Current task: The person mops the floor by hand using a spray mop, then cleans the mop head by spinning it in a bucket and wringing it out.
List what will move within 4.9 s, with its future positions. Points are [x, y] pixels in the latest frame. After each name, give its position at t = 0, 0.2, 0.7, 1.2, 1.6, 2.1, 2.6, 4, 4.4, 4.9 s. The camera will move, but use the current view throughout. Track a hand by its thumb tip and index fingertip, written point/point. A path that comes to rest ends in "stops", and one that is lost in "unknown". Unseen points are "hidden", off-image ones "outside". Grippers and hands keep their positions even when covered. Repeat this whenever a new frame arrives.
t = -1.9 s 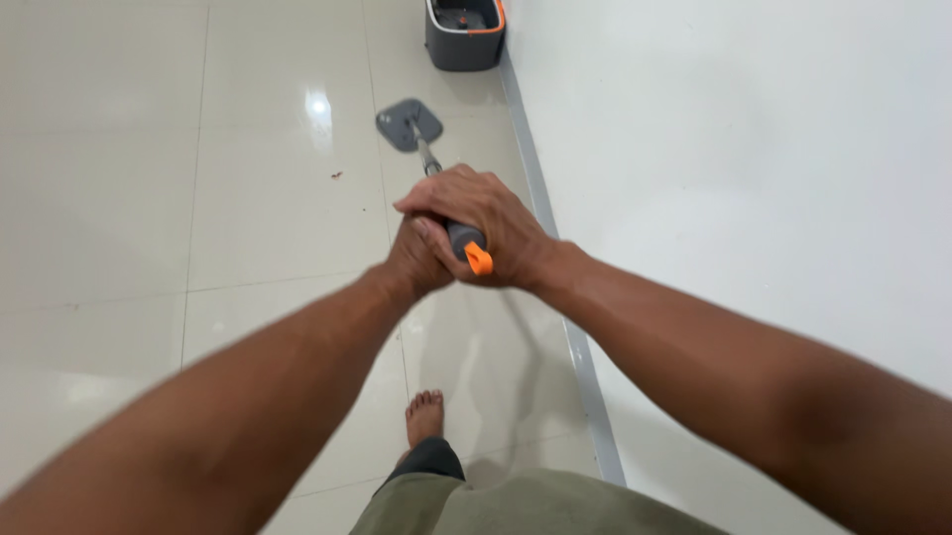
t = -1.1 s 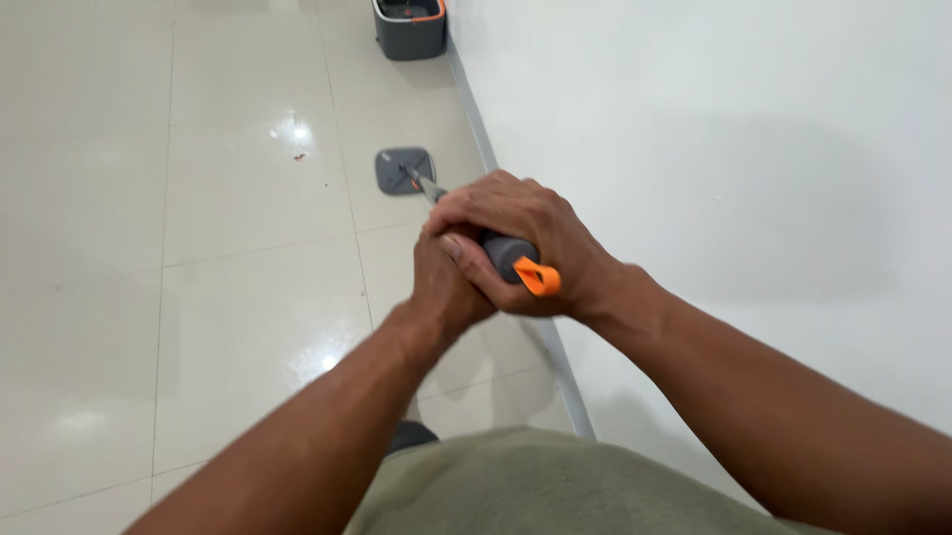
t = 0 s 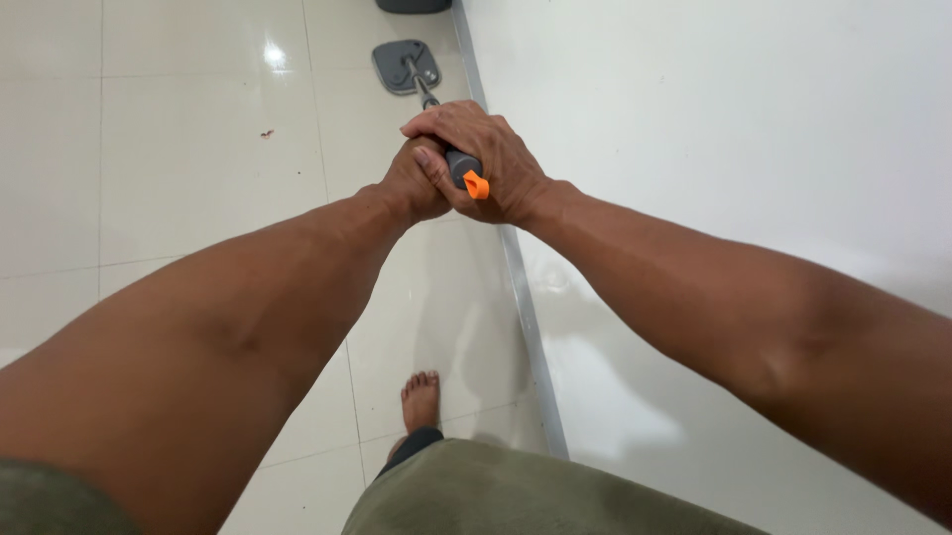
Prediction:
left hand: [492, 191]/[484, 188] [494, 193]/[487, 189] [501, 171]/[488, 150] [509, 170]/[495, 156] [500, 173]/[480, 161] [495, 178]/[477, 164] [503, 194]/[487, 181] [482, 172]/[485, 141] [489, 176]/[476, 163] [497, 179]/[484, 157]
right hand: [425, 158]/[410, 132] [428, 162]/[412, 141] [432, 156]/[420, 132] [430, 134]/[421, 122] [436, 150]/[418, 134] [424, 148]/[414, 123] [427, 158]/[420, 132] [422, 153]/[415, 134] [431, 150]/[424, 127] [431, 147]/[423, 117]

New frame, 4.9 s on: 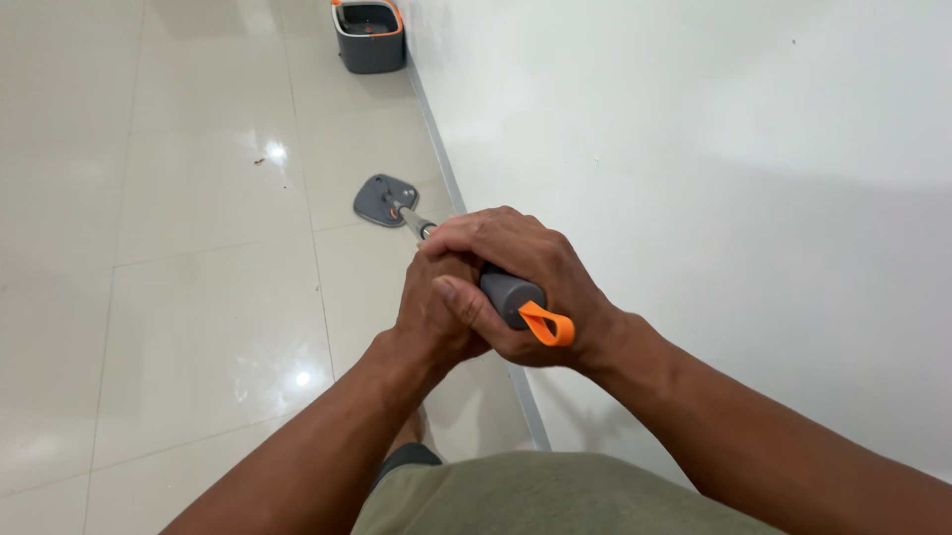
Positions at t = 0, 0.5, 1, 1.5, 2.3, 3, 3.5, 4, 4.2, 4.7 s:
gray flat mop with orange hanging loop: [427, 230] [425, 223] [414, 226] [407, 240] [406, 225] [403, 239] [391, 237] [395, 234] [400, 214] [395, 224]
left hand: [522, 295]/[503, 267] [526, 293]/[509, 265] [498, 290]/[487, 250] [493, 285]/[474, 259] [528, 271]/[507, 246] [476, 300]/[467, 267] [474, 274]/[454, 239] [521, 275]/[497, 262] [519, 270]/[499, 237] [495, 276]/[482, 249]
right hand: [444, 289]/[431, 247] [445, 282]/[431, 261] [422, 310]/[420, 249] [419, 311]/[430, 249] [432, 274]/[423, 246] [419, 330]/[415, 268] [405, 299]/[415, 241] [417, 298]/[412, 239] [415, 288]/[411, 247] [427, 286]/[403, 266]

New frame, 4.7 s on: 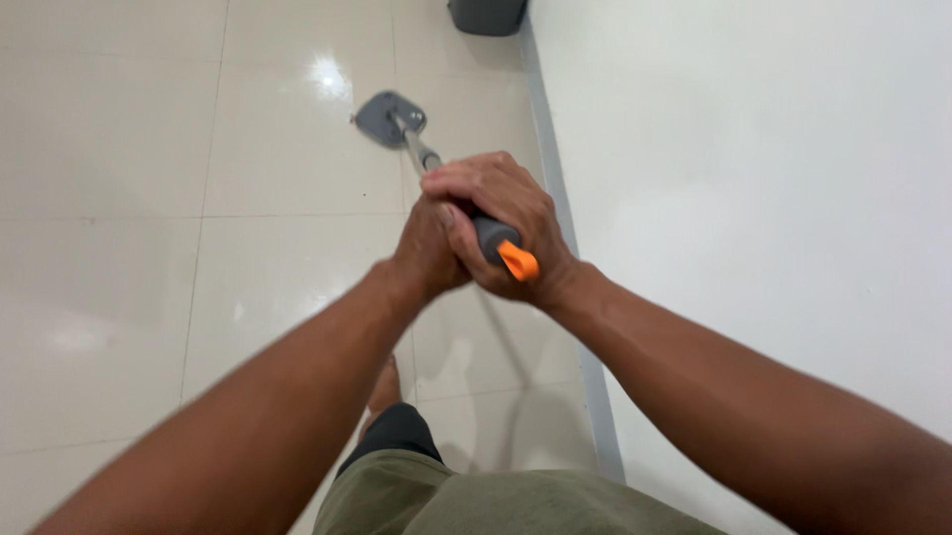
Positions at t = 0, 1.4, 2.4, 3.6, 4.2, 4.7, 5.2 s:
gray flat mop with orange hanging loop: [430, 162] [418, 164] [413, 150] [422, 158] [409, 153] [393, 158] [410, 162]
left hand: [510, 225]/[502, 199] [519, 217]/[505, 202] [482, 216]/[473, 204] [508, 246]/[499, 230] [480, 231]/[477, 211] [480, 213]/[476, 189] [495, 228]/[491, 191]
right hand: [449, 212]/[432, 192] [429, 201]/[428, 168] [416, 211]/[414, 175] [432, 200]/[421, 171] [406, 217]/[401, 188] [402, 209]/[397, 186] [412, 209]/[409, 184]

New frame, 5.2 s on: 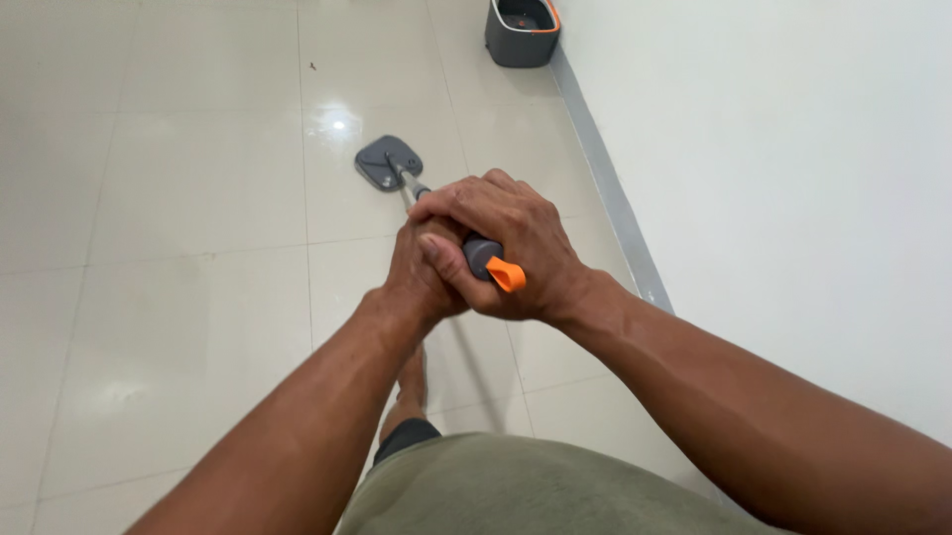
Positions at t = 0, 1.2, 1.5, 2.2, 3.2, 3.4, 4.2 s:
gray flat mop with orange hanging loop: [421, 193] [395, 184] [396, 192] [407, 203] [375, 174] [371, 180] [367, 194]
left hand: [512, 255]/[506, 217] [463, 238]/[472, 221] [472, 237]/[479, 220] [514, 268]/[504, 239] [455, 186]/[474, 178] [446, 213]/[458, 190] [501, 254]/[501, 204]
right hand: [428, 246]/[422, 219] [412, 262]/[407, 227] [406, 262]/[404, 227] [425, 250]/[416, 214] [387, 247]/[382, 219] [386, 250]/[384, 220] [383, 314]/[376, 207]

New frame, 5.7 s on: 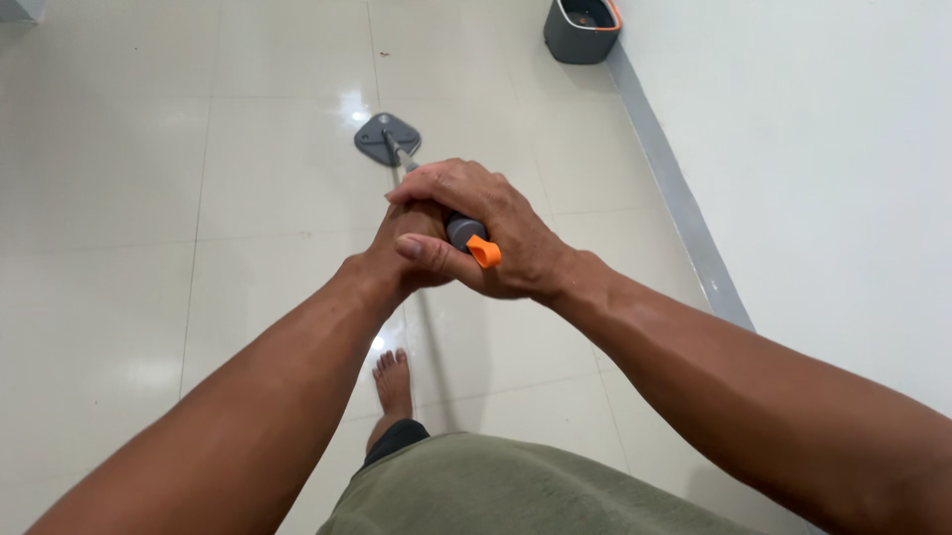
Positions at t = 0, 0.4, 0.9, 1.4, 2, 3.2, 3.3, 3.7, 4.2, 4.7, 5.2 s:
gray flat mop with orange hanging loop: [409, 165] [406, 154] [408, 157] [411, 137] [414, 159] [401, 135] [400, 133] [413, 163] [403, 169] [396, 156] [374, 150]
left hand: [494, 236]/[489, 210] [500, 232]/[488, 234] [481, 222]/[474, 204] [471, 187]/[475, 179] [497, 219]/[488, 208] [463, 193]/[472, 185] [467, 194]/[471, 180] [474, 237]/[469, 213] [493, 247]/[479, 240] [475, 221]/[472, 210] [453, 192]/[451, 180]
right hand: [408, 244]/[399, 207] [433, 194]/[401, 214] [421, 225]/[381, 203] [423, 202]/[401, 189] [444, 211]/[412, 195] [432, 195]/[406, 179] [432, 196]/[406, 178] [434, 224]/[403, 206] [430, 223]/[397, 208] [438, 221]/[399, 195] [422, 190]/[384, 171]

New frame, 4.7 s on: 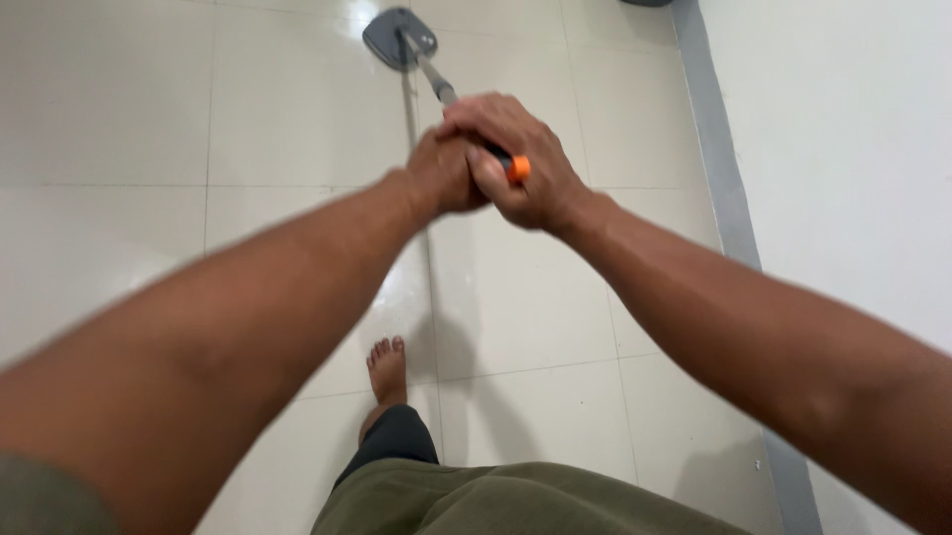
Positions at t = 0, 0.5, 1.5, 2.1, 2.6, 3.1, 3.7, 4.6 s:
gray flat mop with orange hanging loop: [445, 94] [424, 84] [444, 98] [427, 123] [440, 103] [454, 104] [448, 95] [415, 99]
left hand: [508, 178]/[506, 166] [491, 145]/[490, 132] [506, 197]/[514, 162] [489, 174]/[498, 150] [487, 186]/[488, 170] [514, 194]/[514, 161] [494, 222]/[508, 197] [484, 164]/[480, 163]
right hand: [482, 165]/[447, 132] [472, 130]/[435, 105] [458, 162]/[430, 131] [459, 158]/[432, 144] [464, 161]/[438, 133] [482, 160]/[449, 126] [471, 201]/[441, 165] [460, 135]/[427, 111]

